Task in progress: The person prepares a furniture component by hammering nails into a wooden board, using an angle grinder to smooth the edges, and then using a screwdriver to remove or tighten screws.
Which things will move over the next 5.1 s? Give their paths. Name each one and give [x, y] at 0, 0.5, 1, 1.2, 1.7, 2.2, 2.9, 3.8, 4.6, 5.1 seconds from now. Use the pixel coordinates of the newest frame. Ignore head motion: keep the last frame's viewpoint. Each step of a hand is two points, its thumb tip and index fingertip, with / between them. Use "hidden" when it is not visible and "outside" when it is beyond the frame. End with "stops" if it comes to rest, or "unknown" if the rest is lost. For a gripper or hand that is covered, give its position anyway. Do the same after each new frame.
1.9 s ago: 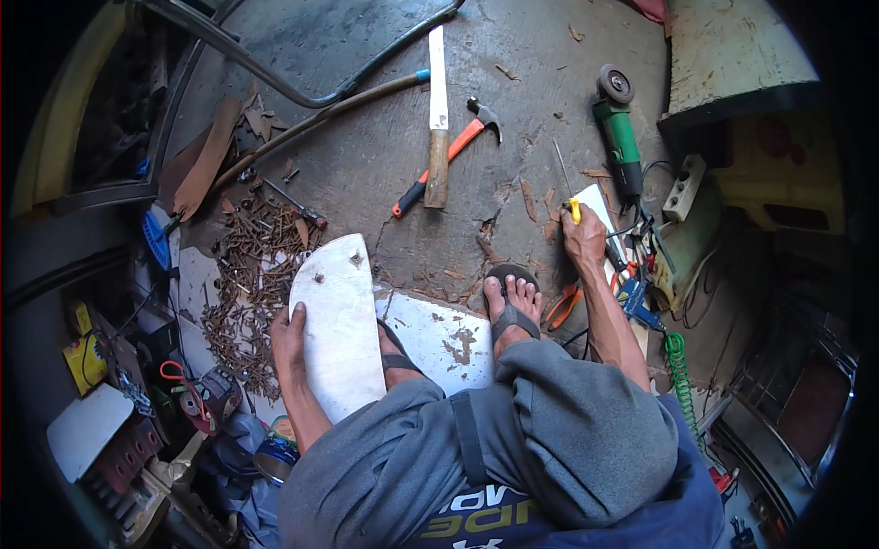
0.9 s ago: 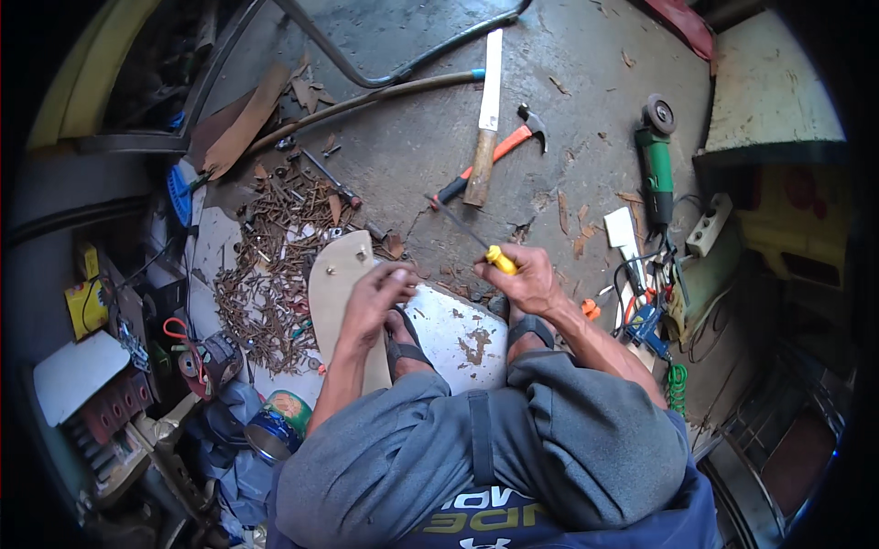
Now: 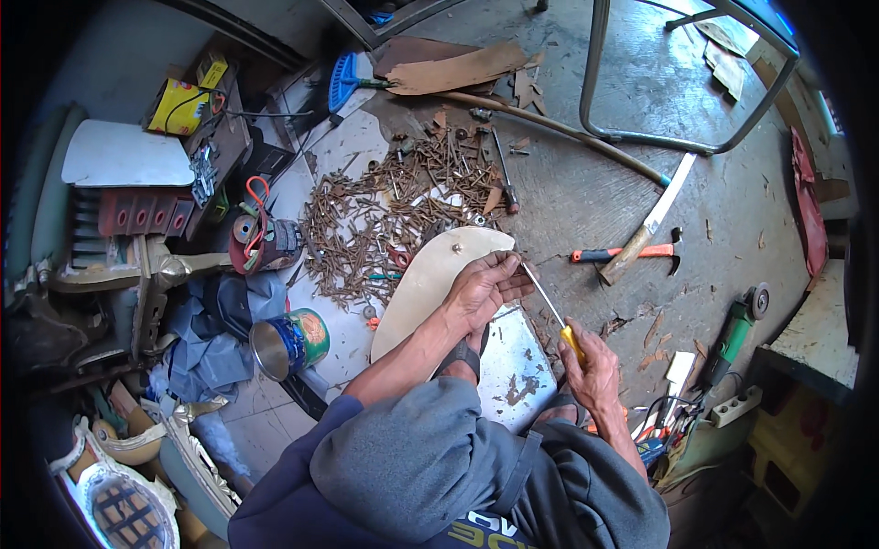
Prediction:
curved pale plywood board: [429, 292] [429, 292] [429, 292] [429, 292] [444, 303] [440, 306] [440, 306] [441, 313] [391, 343] [403, 343]
yellow-handled screwdriver: [559, 320] [559, 327] [560, 331] [563, 325] [573, 322] [562, 318] [564, 320] [565, 325] [547, 333] [505, 347]
left hand: [512, 260]/[523, 256] [521, 266]/[522, 269] [527, 269]/[530, 270] [524, 258]/[533, 264] [409, 254]/[408, 245] [372, 289]/[370, 287] [386, 258]/[393, 255] [486, 272]/[492, 234] [404, 306]/[404, 296] [423, 307]/[425, 300]
right hand: [565, 346]/[570, 319] [566, 352]/[571, 326] [565, 352]/[567, 338] [567, 346]/[567, 331] [577, 346]/[578, 327] [567, 344]/[569, 327] [569, 347]/[570, 329] [569, 349]/[570, 330] [552, 357]/[556, 333] [525, 374]/[528, 350]

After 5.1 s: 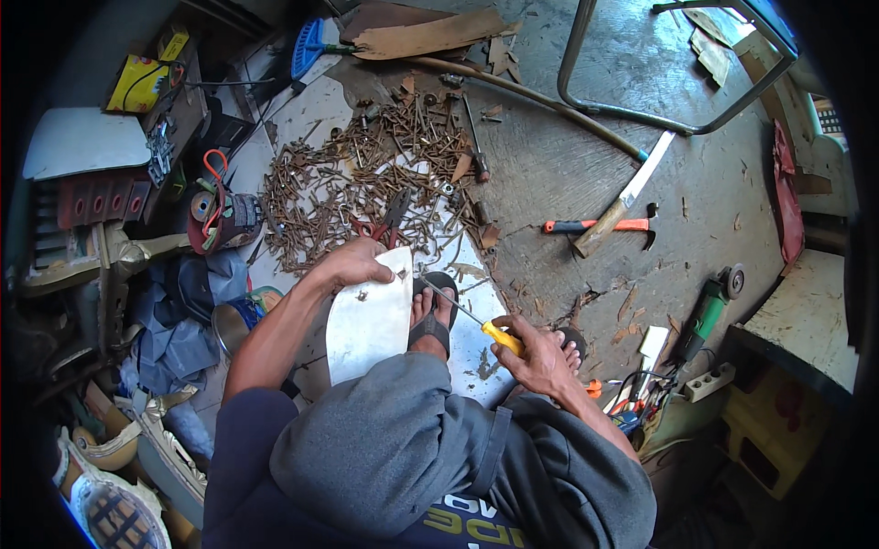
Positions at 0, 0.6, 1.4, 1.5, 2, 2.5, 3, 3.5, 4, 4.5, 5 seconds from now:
curved pale plywood board: [369, 318] [373, 319] [380, 323] [383, 322] [387, 325] [389, 329] stops
left hand: [389, 280]/[391, 273] [393, 280]/[395, 271] [407, 284]/[407, 272] [411, 284]/[411, 272] [418, 284]/[417, 274] [411, 290]/[406, 283] [411, 288]/[404, 283] [415, 287]/[404, 281] [415, 296]/[411, 287] stops
right hand: [498, 349]/[500, 324] [492, 348]/[494, 325] [503, 345]/[504, 320] [507, 346]/[510, 323] [507, 351]/[517, 329] [502, 352]/[510, 343] [497, 363]/[501, 351] [504, 357]/[507, 334] [500, 357]/[506, 338] [503, 348]/[504, 328] [510, 348]/[501, 328]

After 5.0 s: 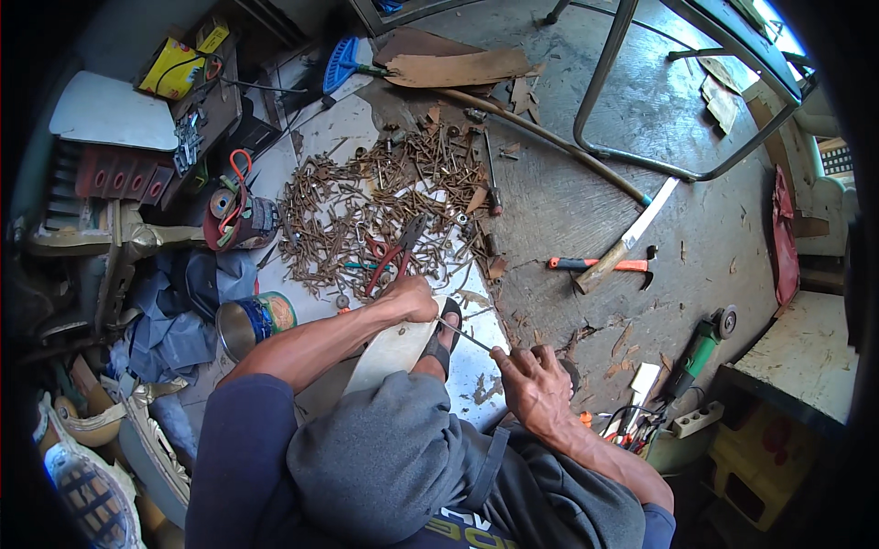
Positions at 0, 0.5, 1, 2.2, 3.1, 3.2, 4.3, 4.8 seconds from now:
curved pale plywood board: [391, 351] [384, 358] [383, 369] [413, 357] [405, 343] [406, 343] [418, 336] [411, 323]
yellow-handled screwdriver: [488, 350] [498, 358] [498, 360] [516, 359] [504, 362] [505, 362] [516, 357] [525, 334]
left hand: [423, 314]/[417, 304] [436, 313]/[443, 319] [432, 314]/[445, 322] [454, 312]/[464, 315] [439, 311]/[454, 307] [438, 311]/[454, 307] [449, 307]/[457, 305] [446, 279]/[463, 291]
right hand: [509, 374]/[502, 354] [516, 377]/[519, 361] [516, 381]/[520, 366] [530, 378]/[539, 363] [517, 385]/[525, 373] [516, 386]/[524, 376] [536, 379]/[534, 361] [537, 356]/[543, 343]

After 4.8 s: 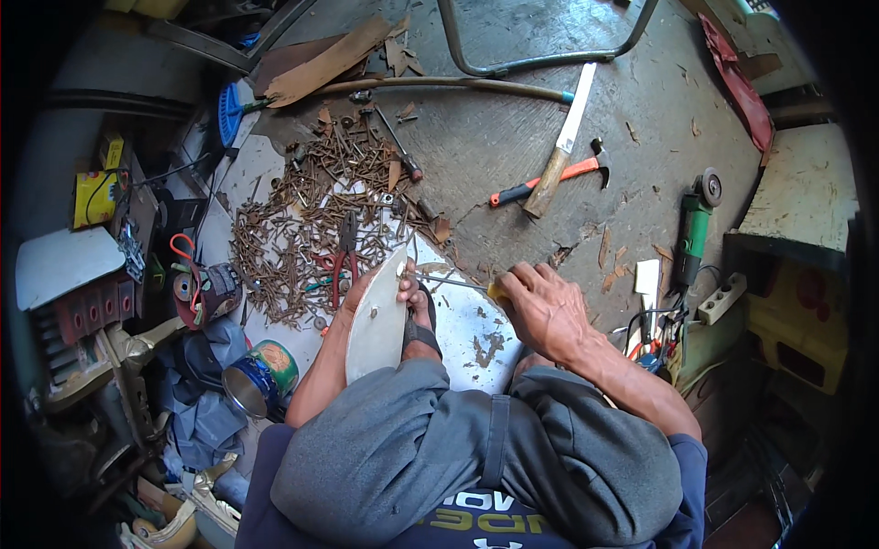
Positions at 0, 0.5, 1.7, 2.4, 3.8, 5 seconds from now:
curved pale plywood board: [376, 320] [373, 311] [409, 292] [411, 295] [425, 309] [417, 321]
yellow-handled screwdriver: [481, 287] [490, 275] [607, 276] stops
left hand: [391, 264]/[412, 268] [391, 250]/[418, 254] [461, 221]/[466, 230] [466, 239]/[472, 237] [487, 267]/[476, 243] [475, 278]/[467, 257]
right hand: [506, 303]/[507, 287] [508, 285]/[510, 268] [481, 254]/[479, 246] [490, 263]/[478, 247] [496, 266]/[485, 261] [491, 280]/[490, 279]

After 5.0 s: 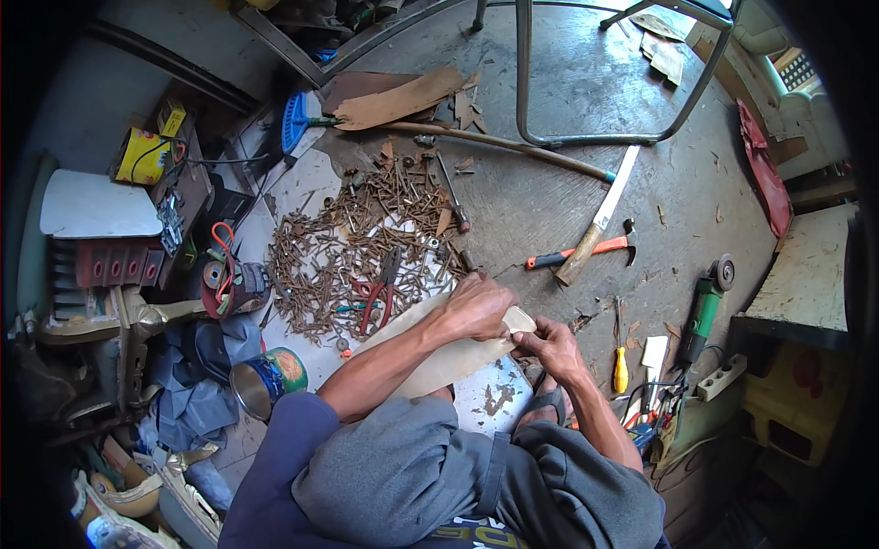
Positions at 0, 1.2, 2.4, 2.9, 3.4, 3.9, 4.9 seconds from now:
curved pale plywood board: [442, 360] [445, 357] [445, 347] [436, 337] [434, 346] [432, 353] [457, 312]
left hand: [504, 331]/[500, 311] [513, 332]/[507, 307] [494, 315]/[490, 292] [474, 289]/[473, 277] [484, 324]/[474, 306] [471, 346]/[476, 321] [541, 285]/[524, 276]
right hand: [517, 335]/[516, 334] [522, 331]/[516, 327] [521, 341]/[518, 332] [536, 340]/[530, 345] [536, 340]/[529, 341] [535, 339]/[528, 339] [477, 329]/[474, 334]

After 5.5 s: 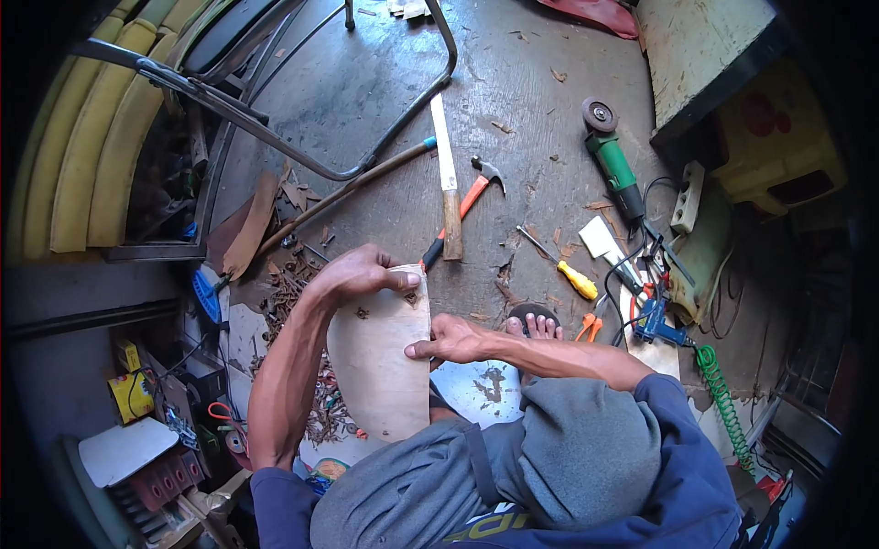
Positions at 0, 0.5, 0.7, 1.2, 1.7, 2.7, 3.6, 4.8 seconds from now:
curved pale plywood board: [380, 353] [382, 354] [382, 355] [386, 353] [388, 358] [369, 446] [392, 423] [381, 440]
left hand: [415, 287]/[405, 287] [409, 309]/[401, 298] [408, 310]/[404, 301] [417, 308]/[412, 291] [417, 307]/[410, 290] [360, 403]/[354, 398] [380, 402]/[370, 392] [407, 373]/[401, 364]
right hand: [406, 351]/[417, 358] [405, 355]/[413, 361] [406, 355]/[412, 361] [412, 352]/[412, 357] [419, 351]/[416, 356] [446, 328]/[445, 326] [404, 371]/[405, 376] [415, 361]/[410, 355]

